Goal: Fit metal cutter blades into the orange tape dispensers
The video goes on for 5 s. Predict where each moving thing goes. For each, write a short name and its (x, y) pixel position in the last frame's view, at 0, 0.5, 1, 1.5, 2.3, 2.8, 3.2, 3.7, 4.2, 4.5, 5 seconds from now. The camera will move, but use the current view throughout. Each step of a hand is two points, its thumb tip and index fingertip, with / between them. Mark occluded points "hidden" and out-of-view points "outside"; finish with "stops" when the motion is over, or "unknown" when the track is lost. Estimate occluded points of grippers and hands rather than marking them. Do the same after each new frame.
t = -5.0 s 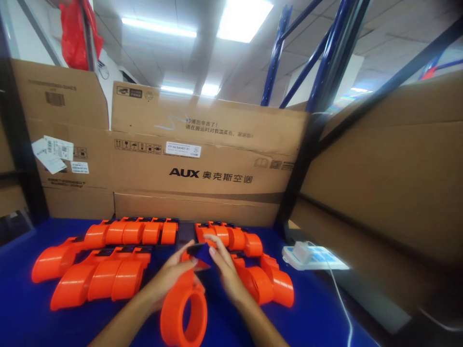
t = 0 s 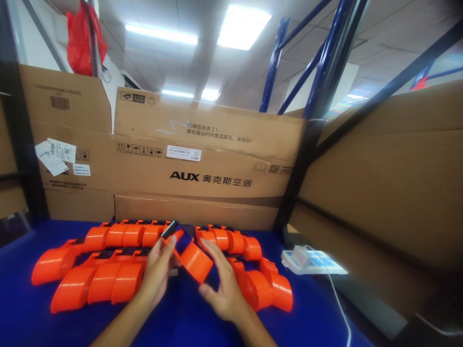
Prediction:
orange tape dispenser: (191, 258) (261, 215) (264, 237) (263, 244) stops
orange tape dispenser: (279, 288) (279, 288) (279, 288) (282, 291) (227, 258) (158, 261) (160, 263) (166, 267) (179, 281) stops
metal cutter blade: hidden hidden hidden hidden hidden hidden hidden (186, 258) (212, 232) (206, 235) (202, 237)
left hand: (176, 237)/(176, 236) (178, 241)/(186, 240) (185, 248)/(191, 249) (187, 249)/(194, 251) (195, 254)/(201, 249) (152, 234)/(165, 236) (156, 235)/(169, 243) (164, 234)/(175, 248) (181, 241)/(181, 245) stops
right hand: (202, 281)/(205, 243) (267, 219)/(265, 217) (261, 233)/(269, 247) (269, 264)/(271, 248) (228, 256)/(221, 246) (179, 253)/(178, 253) (174, 271)/(173, 267) (193, 260)/(190, 261) (210, 232)/(212, 231) (202, 237)/(203, 238) (199, 240)/(200, 236)

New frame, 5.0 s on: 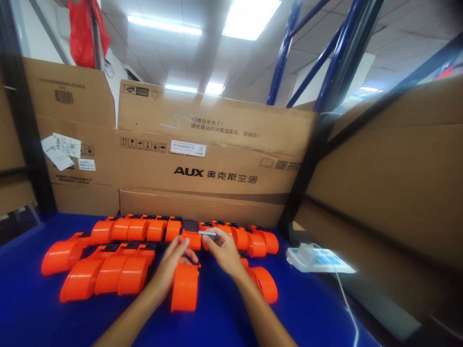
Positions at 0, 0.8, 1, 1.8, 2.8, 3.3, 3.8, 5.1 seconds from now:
orange tape dispenser: (186, 280) (188, 276) (191, 279) (167, 263) (175, 270) (185, 274) (196, 286) (178, 266)
metal cutter blade: (207, 233) (195, 232) (192, 234) (171, 221) (180, 225) (187, 228) hidden hidden
black plastic blade cover: hidden hidden hidden hidden hidden (206, 221) (200, 238) (174, 228)
left hand: (188, 239)/(188, 241) (187, 238)/(189, 242) (189, 240)/(192, 243) (164, 230)/(171, 241) (173, 231)/(178, 247) (181, 234)/(183, 240) (197, 252)/(197, 242) (177, 236)/(176, 238)
right hand: (204, 236)/(204, 232) (206, 234)/(205, 238) (202, 237)/(202, 240) (176, 257)/(173, 248) (175, 258)/(177, 249) (205, 226)/(205, 218) (205, 242)/(199, 234) (188, 263)/(193, 259)

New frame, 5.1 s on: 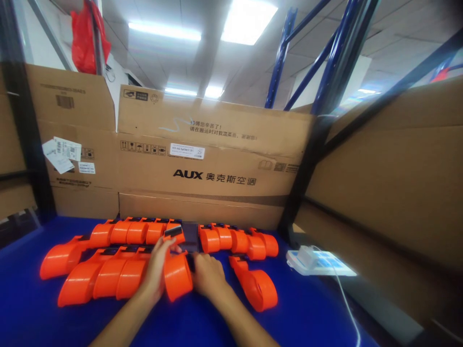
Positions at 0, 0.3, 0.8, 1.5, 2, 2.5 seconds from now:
orange tape dispenser: (177, 270) (179, 272) (184, 278) (179, 271) (181, 275) (183, 278)
black plastic blade cover: (173, 231) (175, 232) (182, 234) (172, 231) (175, 233) (180, 235)
right hand: (187, 267)/(192, 262) (186, 267)/(189, 257) (201, 235)/(201, 237) (208, 240)/(207, 242) (201, 271)/(200, 261) (196, 248)/(200, 248)

